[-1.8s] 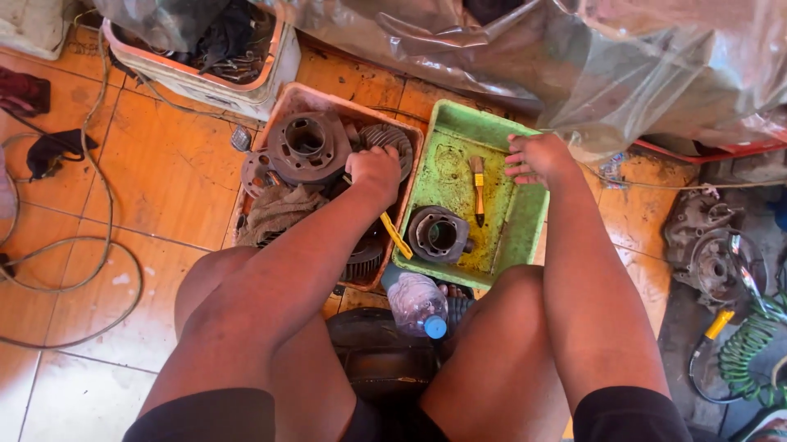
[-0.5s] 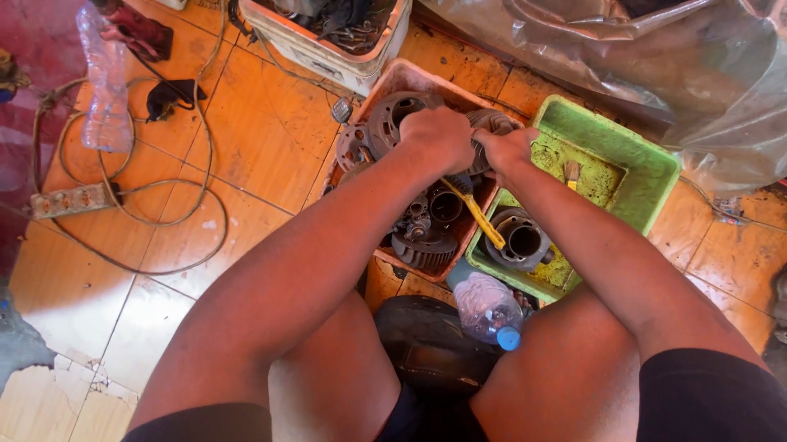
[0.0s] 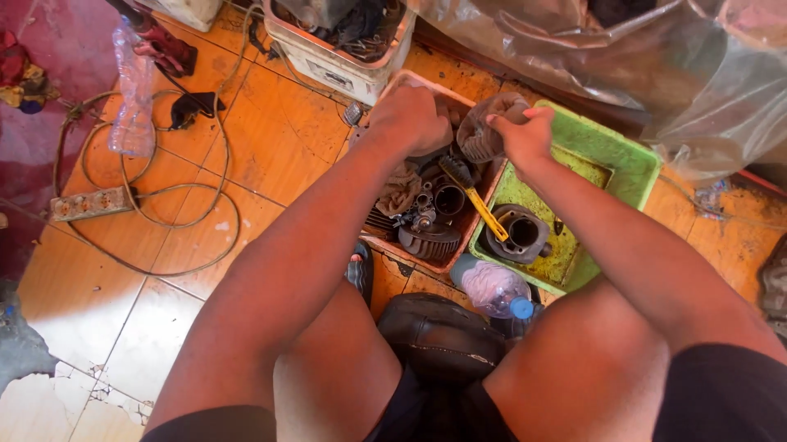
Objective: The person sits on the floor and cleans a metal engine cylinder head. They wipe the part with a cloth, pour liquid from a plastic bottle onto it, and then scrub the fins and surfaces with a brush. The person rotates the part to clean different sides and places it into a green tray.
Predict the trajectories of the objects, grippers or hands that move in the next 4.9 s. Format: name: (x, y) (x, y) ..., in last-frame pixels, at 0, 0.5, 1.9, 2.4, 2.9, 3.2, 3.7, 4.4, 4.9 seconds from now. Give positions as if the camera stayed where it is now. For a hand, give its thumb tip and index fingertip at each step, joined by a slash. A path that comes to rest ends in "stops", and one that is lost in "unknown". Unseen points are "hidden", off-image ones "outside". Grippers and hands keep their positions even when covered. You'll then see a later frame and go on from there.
finned metal cylinder head: (492, 128) (511, 125) (440, 178) (451, 189) (445, 187) (454, 192) (457, 195) (472, 203) (465, 202)
plastic bottle with blue cap and label: (491, 287) (491, 287) (470, 287) (517, 244) (508, 321) (510, 317) (509, 323) (516, 314) (528, 303)
left hand: (440, 120)/(423, 115) (462, 71)/(507, 64) (392, 165)/(415, 164) (412, 173)/(429, 175) (402, 182)/(424, 178) (411, 186)/(433, 182) (415, 185)/(439, 184) (434, 191)/(455, 194) (427, 189)/(448, 192)
right hand: (491, 114)/(526, 113) (550, 166)/(587, 123) (479, 290)/(461, 262) (553, 194)/(497, 218) (508, 289)/(485, 317) (508, 284)/(486, 312) (505, 292)/(482, 322) (509, 275)/(486, 305) (527, 260)/(506, 316)

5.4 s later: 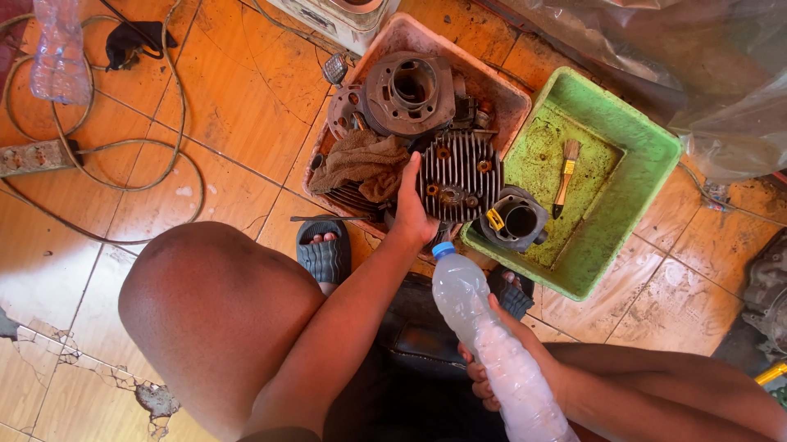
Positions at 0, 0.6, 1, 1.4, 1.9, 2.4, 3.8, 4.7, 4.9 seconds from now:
finned metal cylinder head: (459, 177) (463, 175) (460, 170) (464, 170) (463, 165) (464, 173) (460, 176) (452, 184) (445, 197)
plastic bottle with blue cap and label: (496, 346) (503, 342) (492, 347) (528, 341) (486, 294) (469, 288) (506, 298) stops
dirty brown cloth: (359, 163) (359, 163) (359, 163) (359, 163) (359, 163) (359, 163) (359, 163) (342, 158) (375, 128)
left hand: (415, 156)/(442, 157) (427, 160)/(446, 160) (418, 160)/(437, 159) (430, 147)/(424, 141) (423, 151)/(437, 146) (420, 147)/(442, 144) (443, 181)/(432, 175) (428, 193)/(411, 183) (439, 193)/(425, 184)
right hand: (495, 293)/(475, 354) (503, 281)/(474, 344) (493, 292)/(467, 350) (528, 334)/(484, 313) (484, 320)/(485, 264) (479, 313)/(471, 268) (546, 200)/(547, 195) (356, 152)/(373, 142) (347, 108)/(385, 84)

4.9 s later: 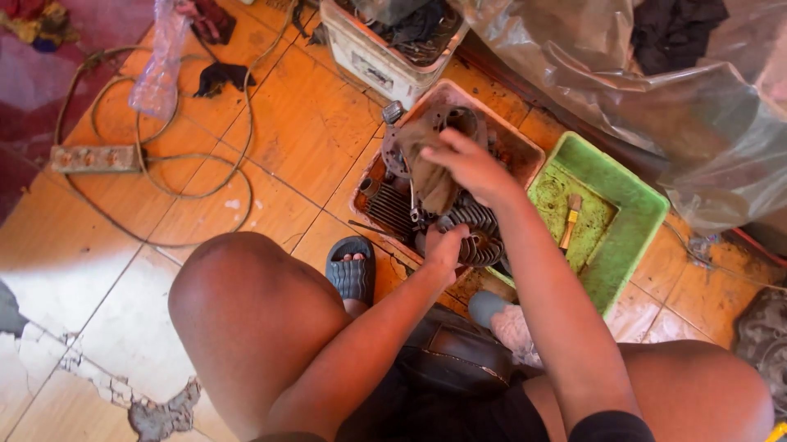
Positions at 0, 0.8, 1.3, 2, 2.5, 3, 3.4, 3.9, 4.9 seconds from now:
finned metal cylinder head: (473, 233) (466, 229) (465, 235) (464, 234) (466, 233) (483, 214) (501, 208) (482, 228) (489, 211)
paintbrush with black-tipped handle: (571, 225) (571, 225) (571, 225) (571, 225) (593, 212) (595, 212) (616, 195) (755, 266) outside
dirty brown cloth: (428, 162) (449, 134) stops
left hand: (470, 228)/(455, 222) (462, 227)/(452, 229) (463, 239)/(440, 229) (458, 239)/(440, 231) (458, 238)/(436, 231) (474, 216)/(450, 205) (492, 204)/(467, 197) (460, 229)/(469, 226) (483, 211)/(468, 196)
right hand: (413, 141)/(436, 131) (484, 123)/(500, 100) (571, 253)/(580, 263) (568, 244)/(578, 251) (564, 240)/(573, 249) (577, 227)/(580, 242) (599, 193)/(607, 202) (726, 184)/(730, 183) (570, 258)/(553, 244)

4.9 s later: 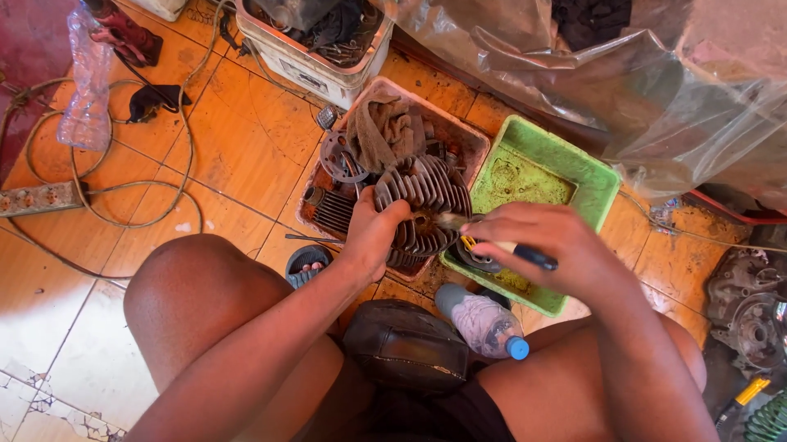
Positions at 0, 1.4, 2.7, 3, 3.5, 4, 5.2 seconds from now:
finned metal cylinder head: (423, 206) (419, 201) (423, 215) (420, 215) (420, 212) (419, 217) (426, 224)
paintbrush with black-tipped handle: (494, 239) (456, 263) (520, 197) (517, 211) (537, 195) (507, 211) (529, 214)
left hand: (415, 208)/(403, 193) (409, 224)/(399, 170) (405, 223)/(394, 186) (403, 220)/(394, 187) (402, 222)/(392, 184) (407, 227)/(398, 187) (414, 230)/(403, 192)
right hand: (484, 250)/(467, 237) (433, 262)/(422, 258) (505, 191)/(488, 183) (501, 202)/(484, 201) (527, 184)/(512, 179) (490, 203)/(476, 202) (514, 206)/(499, 204)

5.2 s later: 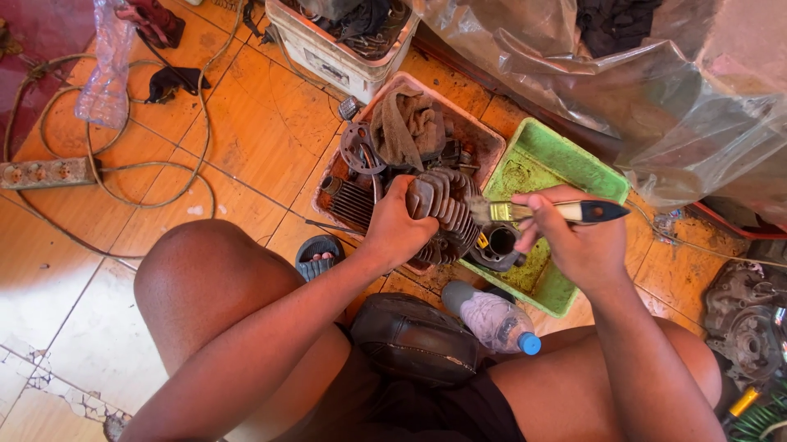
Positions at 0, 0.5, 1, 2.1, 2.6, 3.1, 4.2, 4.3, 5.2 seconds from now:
finned metal cylinder head: (443, 216) (443, 217) (450, 225) (438, 208) (438, 199) (439, 209) (436, 204) (436, 204) (444, 225)
paintbrush with black-tipped handle: (547, 211) (530, 202) (516, 215) (510, 217) (500, 228) (508, 203) (514, 205) (508, 211) (505, 206)
left hand: (431, 221)/(422, 184) (430, 222)/(420, 182) (433, 229)/(429, 189) (427, 209)/(408, 183) (432, 207)/(411, 182) (430, 212)/(407, 180) (429, 212)/(407, 180) (430, 210)/(407, 179) (441, 236)/(431, 196)
right hand: (535, 201)/(520, 199) (516, 192)/(501, 190) (494, 209)/(482, 203) (498, 205)/(486, 199) (487, 213)/(475, 208) (503, 192)/(487, 183) (504, 195)/(488, 195) (497, 199)/(481, 195) (493, 199)/(481, 196)

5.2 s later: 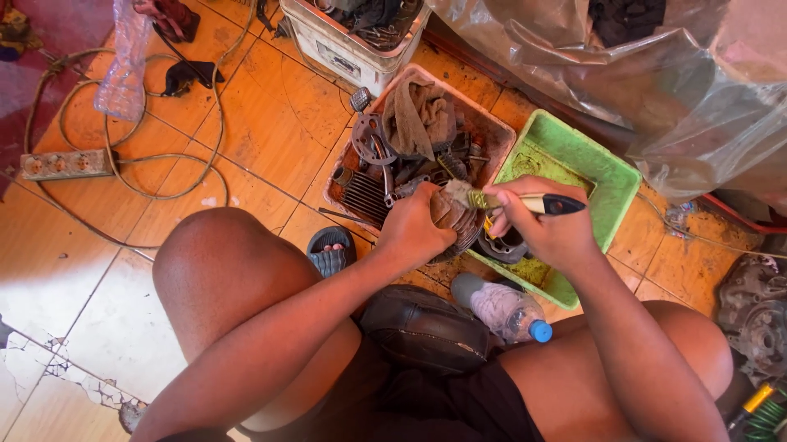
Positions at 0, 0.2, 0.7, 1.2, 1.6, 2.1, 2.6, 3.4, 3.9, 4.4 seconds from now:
finned metal cylinder head: (453, 221) (452, 222) (448, 220) (450, 217) (443, 189) (434, 173) (433, 182) (437, 191) (435, 190) (441, 201)
paintbrush with black-tipped handle: (514, 200) (508, 208) (500, 217) (508, 203) (560, 213) (548, 252) (574, 217) (549, 246) (516, 267) (575, 209)
left hand: (449, 232)/(438, 192) (445, 232)/(436, 194) (440, 226)/(433, 195) (443, 222)/(431, 189) (418, 197)/(423, 141) (402, 189)/(413, 152) (403, 196)/(414, 160) (406, 198)/(419, 163) (403, 200)/(413, 161) (420, 206)/(424, 155)
right hand: (502, 193)/(489, 191) (503, 203)/(490, 197) (492, 211)/(477, 199) (501, 198)/(485, 186) (542, 202)/(543, 192) (529, 252)/(518, 230) (573, 203)/(550, 193) (540, 250)/(527, 228) (506, 261)/(497, 249) (555, 195)/(533, 189)

